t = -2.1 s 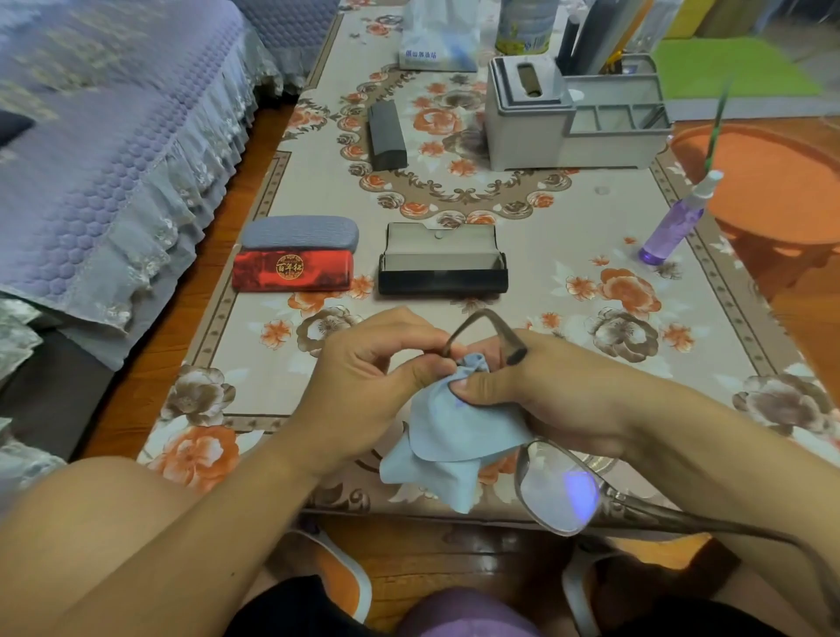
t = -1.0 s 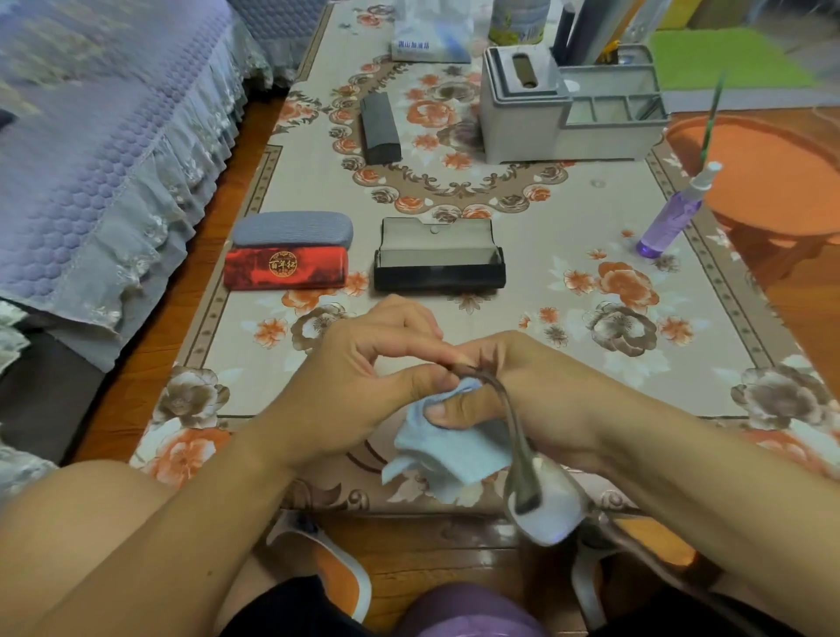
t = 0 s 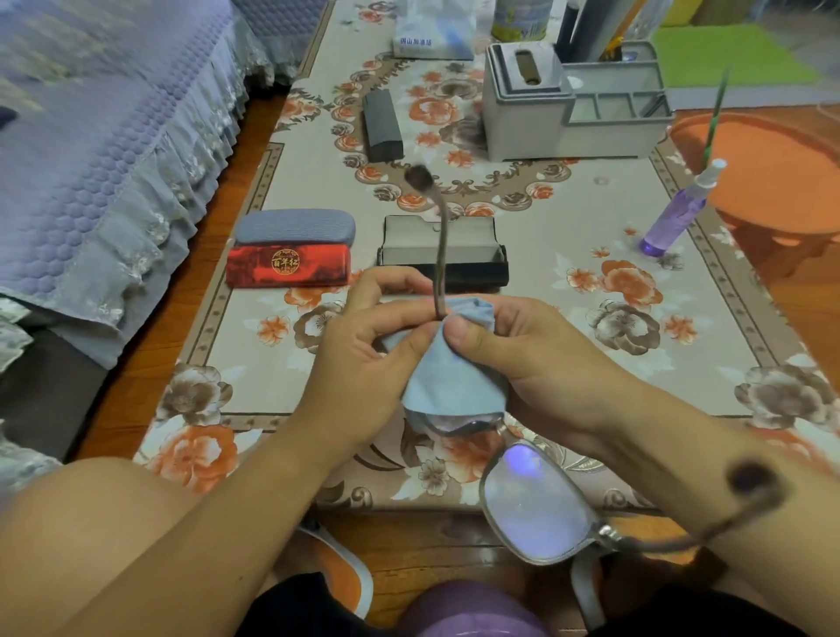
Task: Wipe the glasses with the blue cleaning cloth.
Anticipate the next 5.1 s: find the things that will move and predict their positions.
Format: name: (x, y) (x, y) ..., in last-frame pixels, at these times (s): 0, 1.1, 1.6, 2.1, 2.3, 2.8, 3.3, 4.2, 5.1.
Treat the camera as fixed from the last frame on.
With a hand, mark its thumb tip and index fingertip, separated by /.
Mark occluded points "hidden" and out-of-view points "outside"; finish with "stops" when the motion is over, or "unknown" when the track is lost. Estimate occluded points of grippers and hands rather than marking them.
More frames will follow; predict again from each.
metal-framed eyeglasses: (505, 447) (511, 466) (506, 508) (494, 504) (500, 480) (492, 413) (500, 439) (486, 452) (493, 462)
light blue cleaning cloth: (449, 374) (452, 436) (461, 454) (448, 459) (439, 425) (546, 253) (438, 391) (439, 401) (455, 423)
left hand: (438, 325)/(456, 309) (455, 342)/(467, 332) (458, 333)/(472, 338) (451, 334)/(471, 339) (454, 322)/(471, 327) (426, 324)/(441, 324) (412, 315)/(426, 318) (424, 323)/(441, 318) (440, 342)/(452, 350)
right hand: (442, 327)/(414, 326) (425, 419)/(434, 401) (463, 442)/(427, 425) (434, 446)/(429, 437) (416, 406)/(405, 382) (550, 256)/(560, 235) (463, 415)/(438, 390) (426, 441)/(444, 420) (430, 441)/(432, 420)

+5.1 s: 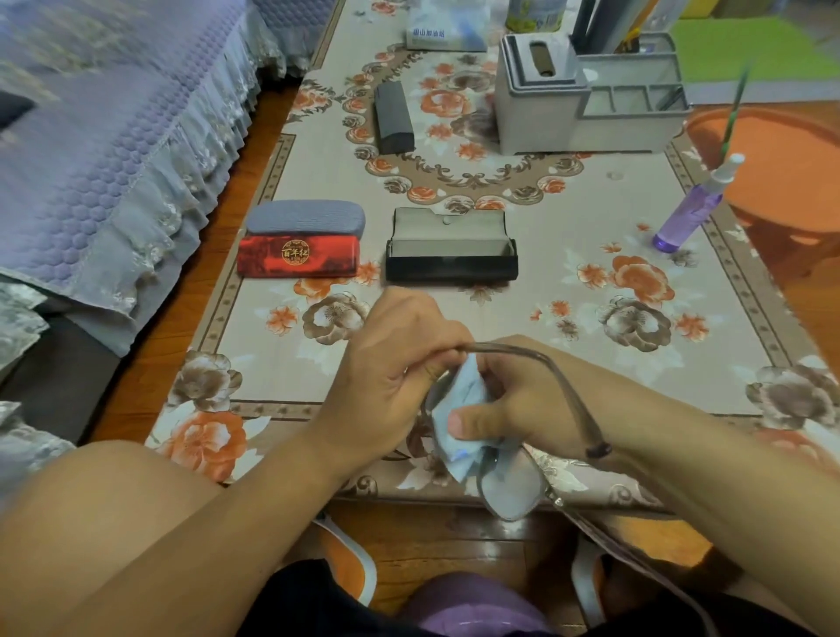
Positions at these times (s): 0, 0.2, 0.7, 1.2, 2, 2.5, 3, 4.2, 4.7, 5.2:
metal-framed eyeglasses: (499, 453) (520, 469) (502, 463) (501, 447) (515, 445) (508, 448) (522, 446) (464, 362) (463, 350) (472, 343)
light blue cleaning cloth: (462, 414) (462, 432) (450, 416) (448, 404) (463, 399) (478, 412) (460, 404) (478, 406) (478, 386) (482, 351)
left hand: (448, 333)/(460, 342) (455, 335)/(467, 340) (447, 327)/(464, 335) (429, 316)/(453, 316) (451, 323)/(467, 327) (439, 295)/(454, 304) (452, 319)/(468, 325) (418, 299)/(438, 306) (437, 318)/(447, 256) (420, 307)/(432, 252)
right hand: (437, 431)/(439, 410) (427, 406)/(427, 410) (417, 419)/(410, 413) (435, 359)/(425, 391) (435, 373)/(427, 381) (465, 404)/(456, 424) (432, 374)/(429, 383) (468, 397)/(467, 383) (471, 344)/(480, 365) (497, 324)/(483, 334)

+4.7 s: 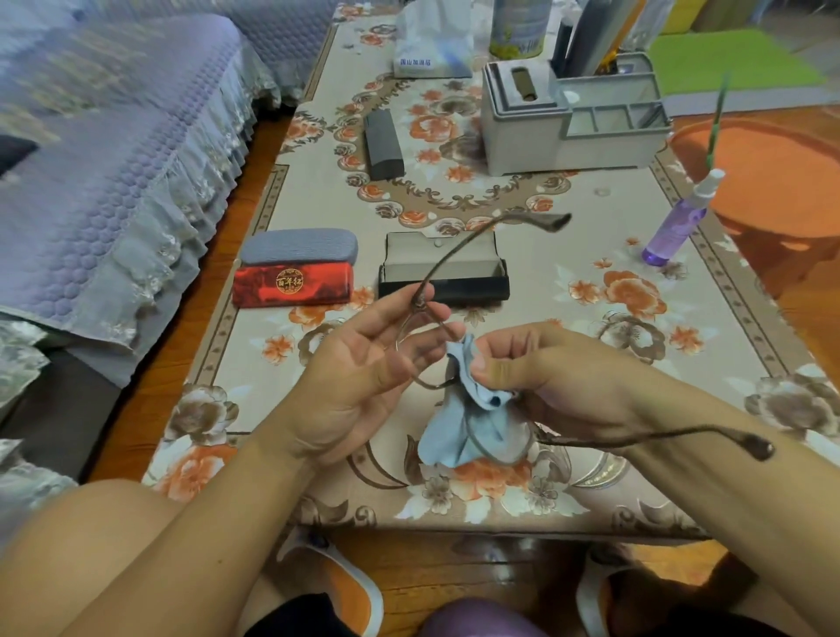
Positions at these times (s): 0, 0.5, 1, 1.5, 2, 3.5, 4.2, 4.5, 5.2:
metal-framed eyeglasses: (453, 378) (461, 371) (449, 362) (452, 359) (451, 364) (467, 371) (518, 356) (572, 377) (509, 329)
light blue cleaning cloth: (470, 414) (475, 375) (521, 331) (491, 422) (465, 438) (469, 430) (523, 448) (574, 471) (542, 375)
left hand: (424, 349)/(434, 284) (406, 339)/(419, 281) (392, 345)/(410, 271) (395, 338)/(409, 272) (398, 332)/(421, 279) (417, 351)/(431, 288) (423, 317)/(452, 197) (513, 342)/(522, 232) (503, 400)/(459, 327)
right hand: (462, 371)/(470, 393) (489, 348)/(475, 358) (543, 302)/(516, 312) (485, 420)/(475, 427) (459, 411)/(445, 412) (482, 418)/(466, 421) (544, 423)/(517, 436) (574, 465)/(559, 457) (566, 360)/(514, 355)

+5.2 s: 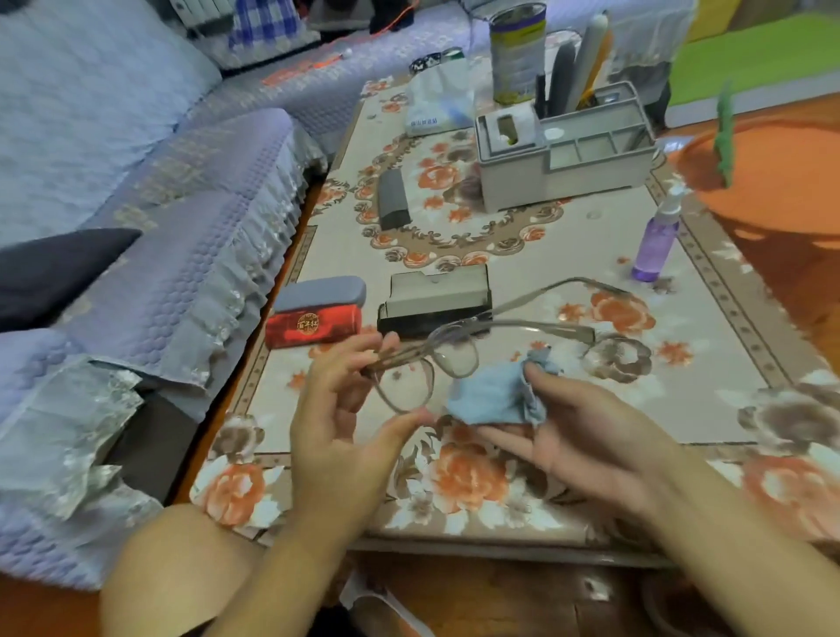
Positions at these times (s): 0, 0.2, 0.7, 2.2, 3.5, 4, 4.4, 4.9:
metal-framed eyeglasses: (430, 352) (488, 390) (506, 394) (510, 375) (469, 402) (483, 400) (489, 398) (491, 414)
light blue cleaning cloth: (499, 393) (508, 368) (528, 378) (539, 363) (570, 349) (523, 345) (527, 430) (519, 468)
left hand: (434, 412)/(383, 352) (490, 435)/(444, 383) (516, 446)/(470, 397) (516, 424)/(469, 358) (425, 423)/(411, 357) (438, 418)/(426, 347) (426, 429)/(421, 352) (448, 435)/(453, 354)
right hand: (515, 377)/(478, 376) (523, 358)/(488, 354) (540, 343)/(512, 364) (535, 383)/(516, 350) (574, 328)/(596, 337) (532, 339)/(543, 348) (527, 411)/(512, 397) (542, 453)/(527, 469)

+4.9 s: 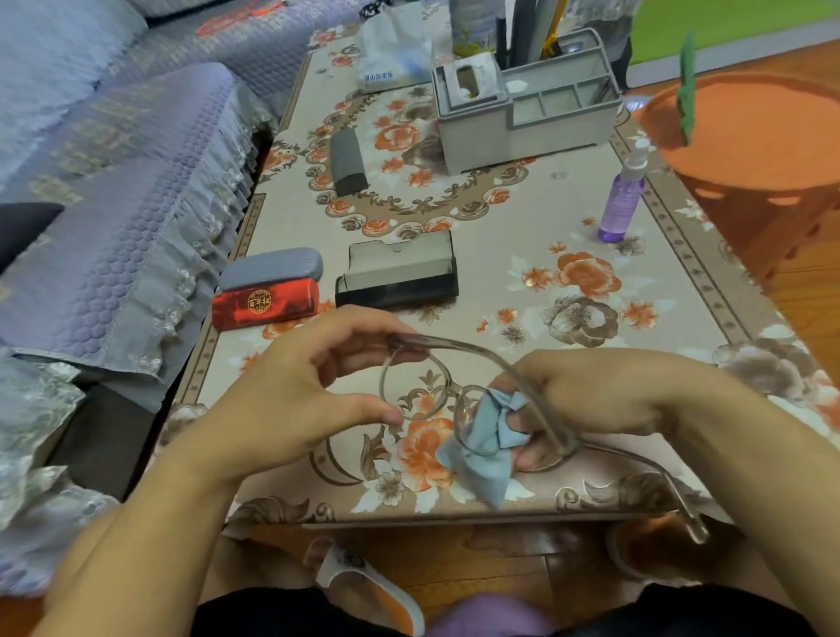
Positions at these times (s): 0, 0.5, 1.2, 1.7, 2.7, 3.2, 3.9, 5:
metal-framed eyeglasses: (454, 389) (470, 363) (475, 408) (459, 424) (387, 385) (409, 352) (296, 339) (364, 387)
light blue cleaning cloth: (486, 443) (516, 376) (500, 331) (474, 343) (442, 458) (456, 414) (567, 296) (440, 343)
left hand: (407, 416)/(410, 328) (432, 394)/(436, 302) (436, 395)/(430, 339) (478, 391)/(451, 317) (376, 317)/(347, 295) (435, 371)/(445, 375) (313, 389)/(346, 379) (375, 417)/(386, 381)
right hand: (508, 426)/(493, 443) (510, 371)/(540, 391) (493, 329)/(490, 329) (495, 336)/(485, 336) (435, 452)/(418, 439) (456, 419)/(443, 402) (588, 280)/(577, 278) (481, 350)/(469, 350)

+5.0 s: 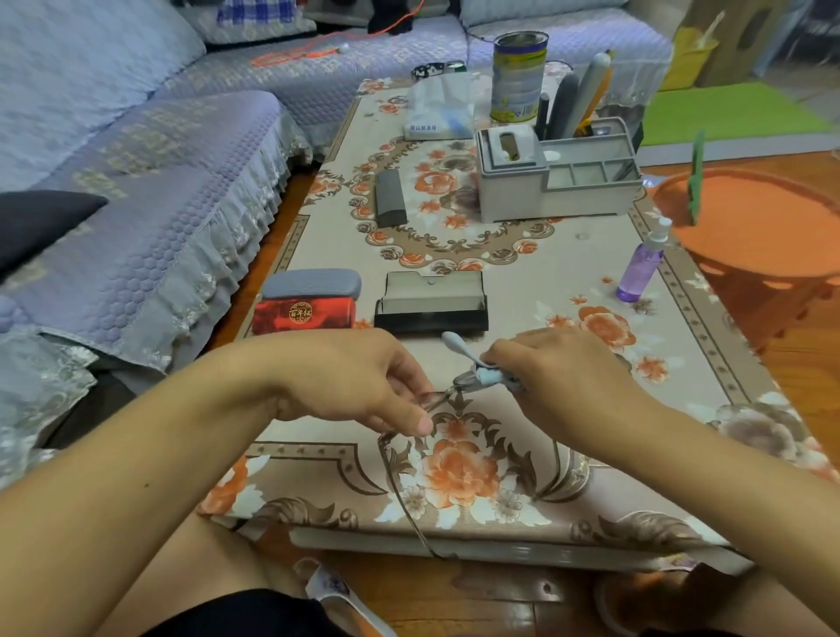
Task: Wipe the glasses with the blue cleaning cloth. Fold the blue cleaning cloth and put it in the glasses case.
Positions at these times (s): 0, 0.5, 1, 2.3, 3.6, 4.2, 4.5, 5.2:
metal-framed eyeglasses: (444, 394) (427, 404) (435, 368) (586, 345) (517, 306) stops
light blue cleaning cloth: (480, 370) (536, 328) (474, 370) (592, 411) (328, 349) (368, 326) (407, 363) (403, 409)
left hand: (428, 426)/(433, 398) (405, 410)/(454, 327) (380, 386)/(427, 325) (381, 407)/(395, 366) (308, 285)/(302, 313) (313, 337)/(318, 298) (318, 326)/(340, 268) (381, 406)/(411, 352)
right hand: (517, 381)/(508, 379) (567, 326)/(527, 336) (458, 398)/(477, 382) (642, 427)/(609, 408) (378, 357)/(346, 284) (433, 276)/(423, 298) (442, 291)/(441, 307) (384, 347)/(404, 343)

